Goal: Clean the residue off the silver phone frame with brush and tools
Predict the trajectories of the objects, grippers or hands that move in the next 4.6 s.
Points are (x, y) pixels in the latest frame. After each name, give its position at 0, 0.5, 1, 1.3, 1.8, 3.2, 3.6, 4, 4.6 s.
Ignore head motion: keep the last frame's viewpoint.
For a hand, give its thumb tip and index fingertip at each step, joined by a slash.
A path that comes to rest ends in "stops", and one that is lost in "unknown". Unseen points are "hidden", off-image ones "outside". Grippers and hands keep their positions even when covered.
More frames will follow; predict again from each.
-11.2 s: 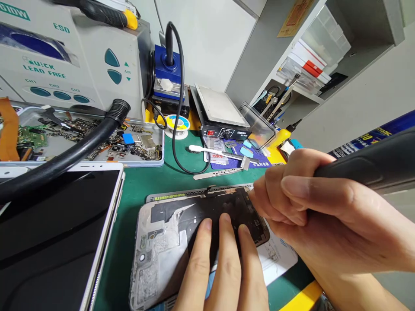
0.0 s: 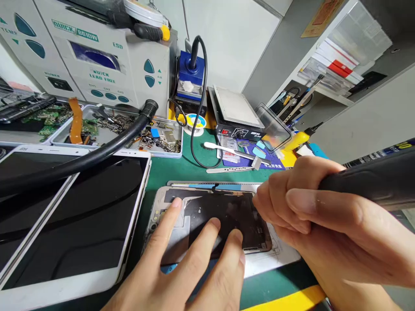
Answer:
grey electric rotary tool: (357, 184) (367, 189) (362, 187) (361, 188) (352, 187) (355, 199) (350, 199) (351, 197) (354, 200)
right hand: (280, 200)/(333, 225) (278, 196)/(325, 225) (280, 190)/(322, 218) (276, 188)/(320, 217) (282, 192)/(332, 224) (274, 198)/(327, 234) (274, 198)/(322, 232) (279, 203)/(327, 234) (283, 203)/(332, 237)

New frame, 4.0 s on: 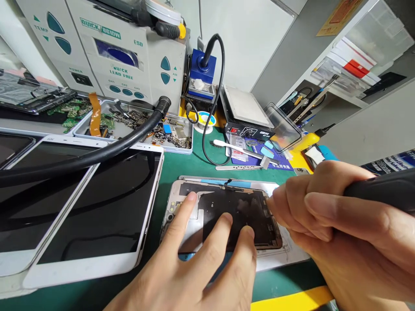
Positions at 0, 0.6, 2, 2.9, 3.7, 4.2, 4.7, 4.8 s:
grey electric rotary tool: (373, 193) (376, 195) (384, 199) (376, 187) (382, 184) (392, 193) (384, 187) (390, 193)
left hand: (230, 295)/(247, 256) (229, 301)/(247, 259) (232, 299)/(251, 258) outside/(251, 256) outside/(251, 257) (242, 302)/(251, 252) stops
right hand: (295, 197)/(344, 229) (301, 196)/(350, 232) (295, 203)/(351, 234) (292, 191)/(344, 225) (293, 188)/(344, 221) (293, 193)/(342, 225) (296, 192)/(342, 222) (292, 192)/(340, 221)

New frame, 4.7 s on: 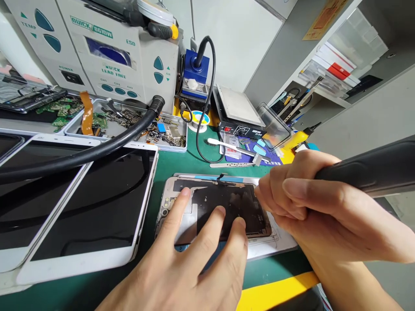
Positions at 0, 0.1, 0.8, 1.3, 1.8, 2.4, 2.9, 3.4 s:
grey electric rotary tool: (351, 175) (357, 179) (360, 176) (359, 172) (356, 173) (356, 180) (356, 181) (351, 179)
left hand: (234, 291)/(244, 243) (235, 289)/(243, 242) (228, 280)/(245, 245) (224, 273)/(241, 243) (223, 276)/(242, 245) (224, 278)/(244, 245) (227, 283)/(243, 246) (231, 285)/(240, 251)
right hand: (281, 183)/(320, 208) (277, 183)/(318, 208) (284, 186)/(325, 210) (280, 182)/(321, 207) (278, 179)/(318, 203) (278, 183)/(325, 209) (282, 184)/(329, 216) (282, 186)/(325, 213)

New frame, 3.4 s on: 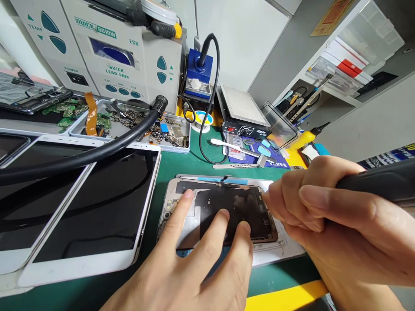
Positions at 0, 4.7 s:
grey electric rotary tool: (368, 185) (330, 155)
right hand: (290, 190)/(338, 220) (315, 145)/(328, 166)

